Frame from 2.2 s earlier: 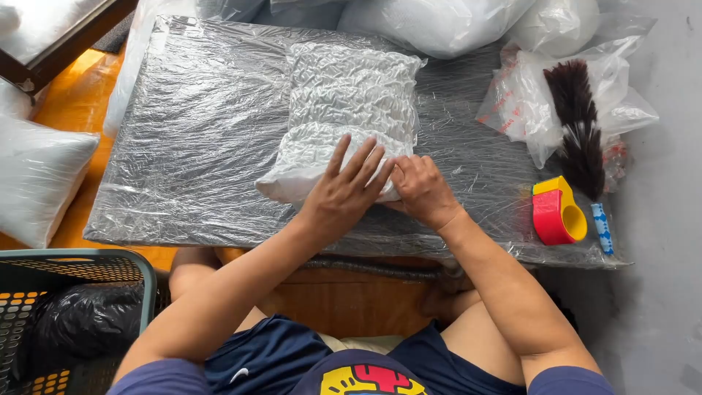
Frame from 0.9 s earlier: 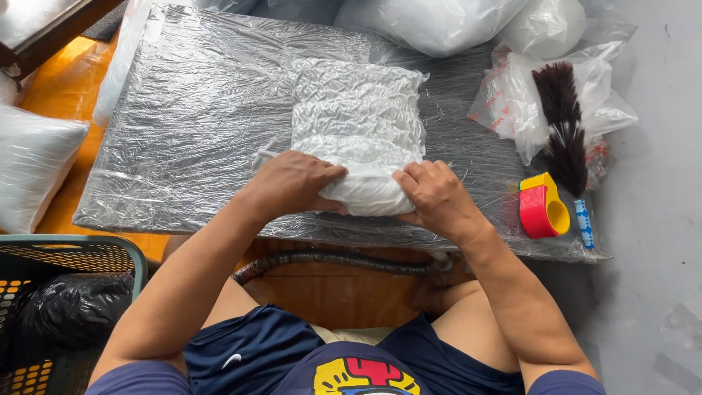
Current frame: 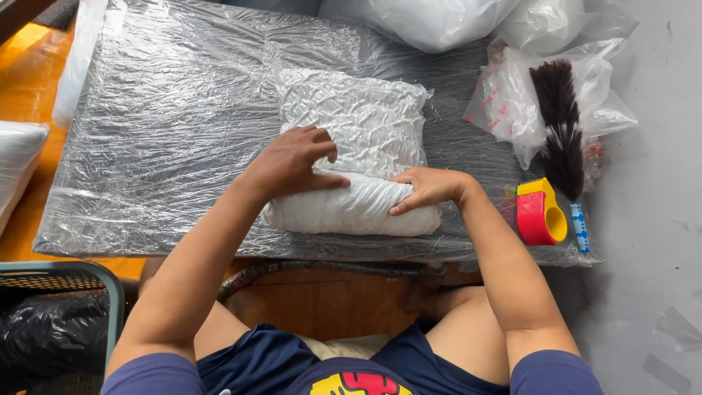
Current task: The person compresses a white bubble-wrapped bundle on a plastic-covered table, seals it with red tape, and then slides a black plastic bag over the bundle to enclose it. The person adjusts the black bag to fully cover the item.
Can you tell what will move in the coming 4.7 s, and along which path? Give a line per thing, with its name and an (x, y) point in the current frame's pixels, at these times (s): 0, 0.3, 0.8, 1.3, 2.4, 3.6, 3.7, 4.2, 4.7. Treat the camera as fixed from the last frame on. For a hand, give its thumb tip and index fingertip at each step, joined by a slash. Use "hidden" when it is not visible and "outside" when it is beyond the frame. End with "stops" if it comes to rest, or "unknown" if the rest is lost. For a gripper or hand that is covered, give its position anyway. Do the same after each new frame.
white plastic-wrapped pillow bundle: (353, 156) (352, 152) (352, 152) (350, 139) (355, 165) (357, 138) (357, 139) (364, 129) (364, 123)
left hand: (346, 186)/(330, 164) (354, 241)/(362, 169) (353, 227)/(347, 180) (360, 201)/(345, 161) (366, 223)/(360, 154) (382, 108)/(367, 79) (383, 98)/(361, 79) (385, 80)/(354, 92) (384, 69)/(346, 86)
right hand: (391, 215)/(379, 196) (392, 214)/(381, 197) (386, 210)/(397, 177) (378, 218)/(384, 147) (394, 210)/(379, 163) (374, 137)/(377, 101) (373, 127)/(378, 103) (388, 75)/(381, 79) (385, 67)/(382, 84)

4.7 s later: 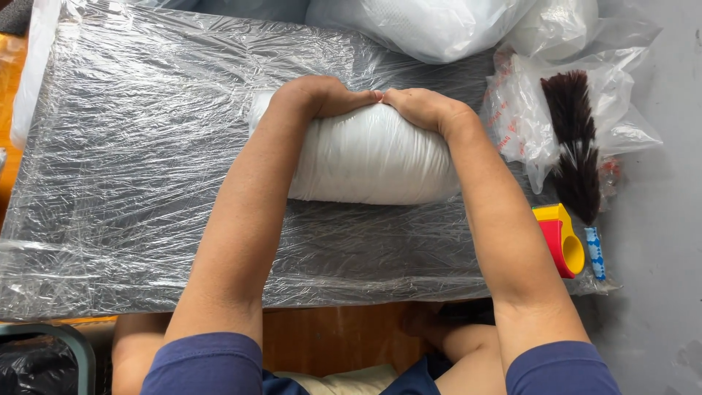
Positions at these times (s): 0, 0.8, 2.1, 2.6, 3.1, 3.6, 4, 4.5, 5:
white plastic-wrapped pillow bundle: (362, 151) (359, 148) (360, 132) (361, 134) (357, 173) (361, 219) (363, 238) stops
left hand: (385, 97)/(341, 110) (382, 88)/(341, 106) (375, 69)/(344, 86) (375, 70)/(343, 86) (378, 137)/(339, 131) (368, 294)/(352, 212) (360, 305)/(357, 222) (357, 297)/(356, 228) (353, 289)/(354, 237)
right hand: (385, 90)/(381, 105) (384, 87)/(385, 114) (368, 70)/(383, 94) (369, 70)/(382, 93) (383, 128)/(394, 140) (383, 255)/(399, 214) (377, 286)/(400, 243) (354, 228)/(368, 178) (375, 299)/(381, 206)

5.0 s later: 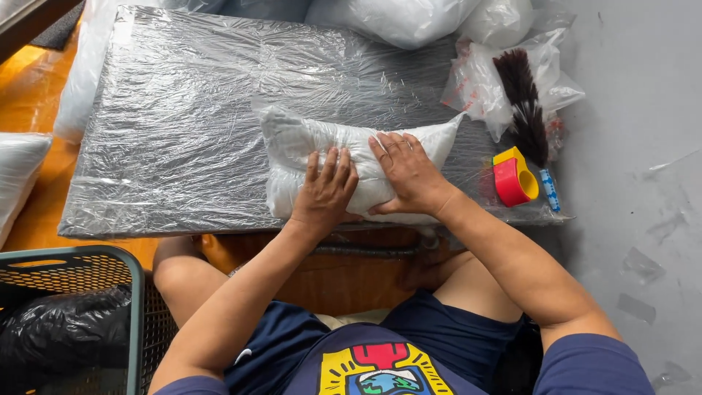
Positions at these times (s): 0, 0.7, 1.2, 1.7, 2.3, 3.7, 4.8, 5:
white plastic-wrapped pillow bundle: (358, 167) (371, 154) (372, 160) (373, 153) (377, 154) (386, 160) (376, 168) (373, 169)
red and yellow tape dispenser: (513, 178) (513, 178) (513, 178) (513, 178) (513, 178) (546, 160) (418, 133) (402, 143)
left hand: (353, 220)/(353, 166) (365, 209)/(392, 137) (358, 209)/(371, 151) (360, 194)/(368, 147) (374, 178)/(393, 161) (373, 184)/(394, 168) stops
right hand: (371, 218)/(371, 140) (390, 197)/(384, 149) (382, 202)/(387, 154) (380, 188)/(394, 142) (392, 186)/(403, 157) (564, 140)/(557, 149) (428, 99)/(418, 114) (402, 110)/(401, 130)

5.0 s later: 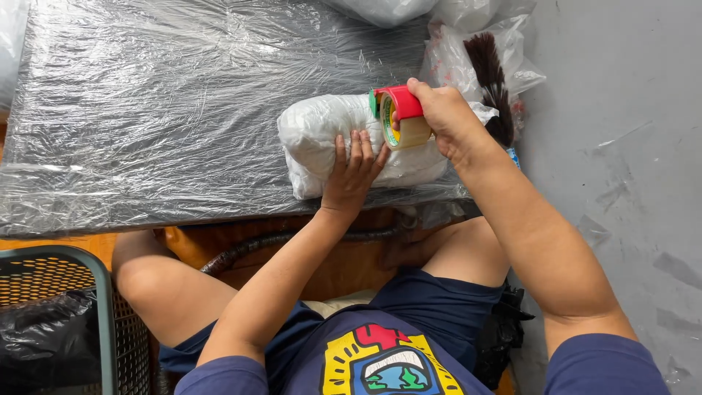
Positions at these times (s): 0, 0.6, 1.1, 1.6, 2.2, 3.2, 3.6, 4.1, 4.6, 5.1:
white plastic-wrapped pillow bundle: (367, 143) (370, 140) (374, 137) (368, 136) (368, 123) (380, 138) (382, 142) (382, 144) stops
red and yellow tape dispenser: (400, 115) (392, 110) (391, 115) (392, 124) (396, 188) (378, 238) (376, 237) (374, 235) stops
left hand: (369, 157)/(389, 140) (365, 158)/(373, 132) (363, 149)/(369, 127) (362, 146)/(367, 124) (351, 158)/(359, 112) (364, 149)/(373, 126) (376, 201)/(375, 131) (391, 174)/(373, 132) (383, 163)/(374, 134) (372, 160)/(376, 138)
right hand: (405, 80)/(401, 101) (393, 81)/(388, 104) (389, 95)/(378, 112) (387, 111)/(375, 126) (406, 189)/(392, 206) (396, 239)/(384, 244) (390, 234)/(379, 243) (391, 225)/(375, 236) (394, 213)/(376, 224) (391, 204)/(375, 218)

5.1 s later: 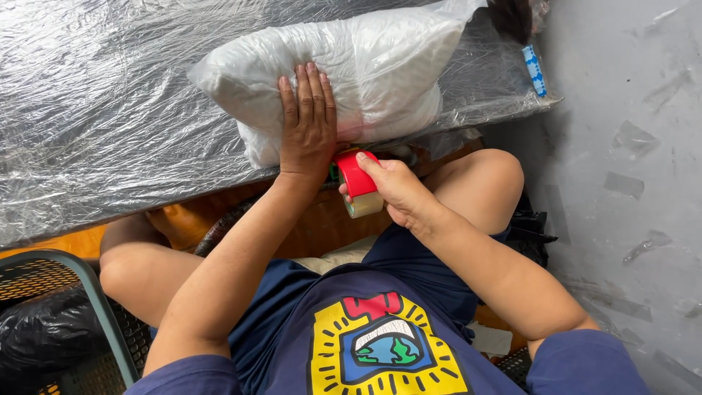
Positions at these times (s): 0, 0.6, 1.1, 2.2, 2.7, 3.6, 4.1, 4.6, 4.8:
white plastic-wrapped pillow bundle: (338, 82) (337, 82) (339, 81) (336, 83) (337, 82) (330, 77) (327, 62) (322, 59) (322, 55)
red and yellow tape dispenser: (358, 182) (353, 176) (350, 175) (496, 47) (486, 59) (467, 84) stops
left hand: (322, 105)/(322, 75) (322, 108)/(321, 74) (323, 109)/(323, 75) (343, 142)/(320, 68) (346, 141)/(321, 69) (345, 136)/(322, 54) (351, 122)/(337, 73) (347, 115)/(332, 67) (333, 118)/(316, 55)
right hand: (357, 154)/(345, 172) (348, 152)/(342, 171) (348, 155)/(340, 172) (483, 64)/(500, 65) (505, 33)/(525, 13) outside (355, 4)/outside outside outside

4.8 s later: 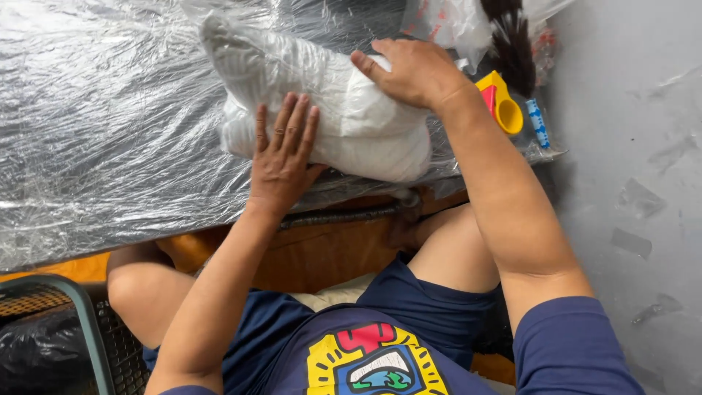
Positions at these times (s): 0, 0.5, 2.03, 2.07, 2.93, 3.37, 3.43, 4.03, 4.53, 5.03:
white plastic-wrapped pillow bundle: (324, 108) (327, 103) (369, 150) (370, 151) (361, 151) (345, 141) (343, 139) (314, 122) (268, 128) (268, 128)
black plastic bag: hidden hidden (489, 264) (489, 264) (495, 266) (510, 277) (522, 278) (633, 139) (362, 94) (268, 64)
left hand: (332, 163)/(316, 108) (297, 173)/(259, 127) unknown
right hand: (352, 55)/(375, 43) (382, 101)/(381, 77) (537, 295)/(553, 308) (538, 295)/(561, 309) (487, 288)/(488, 282) (541, 309)/(540, 301) (557, 304)/(557, 296) outside outside unknown

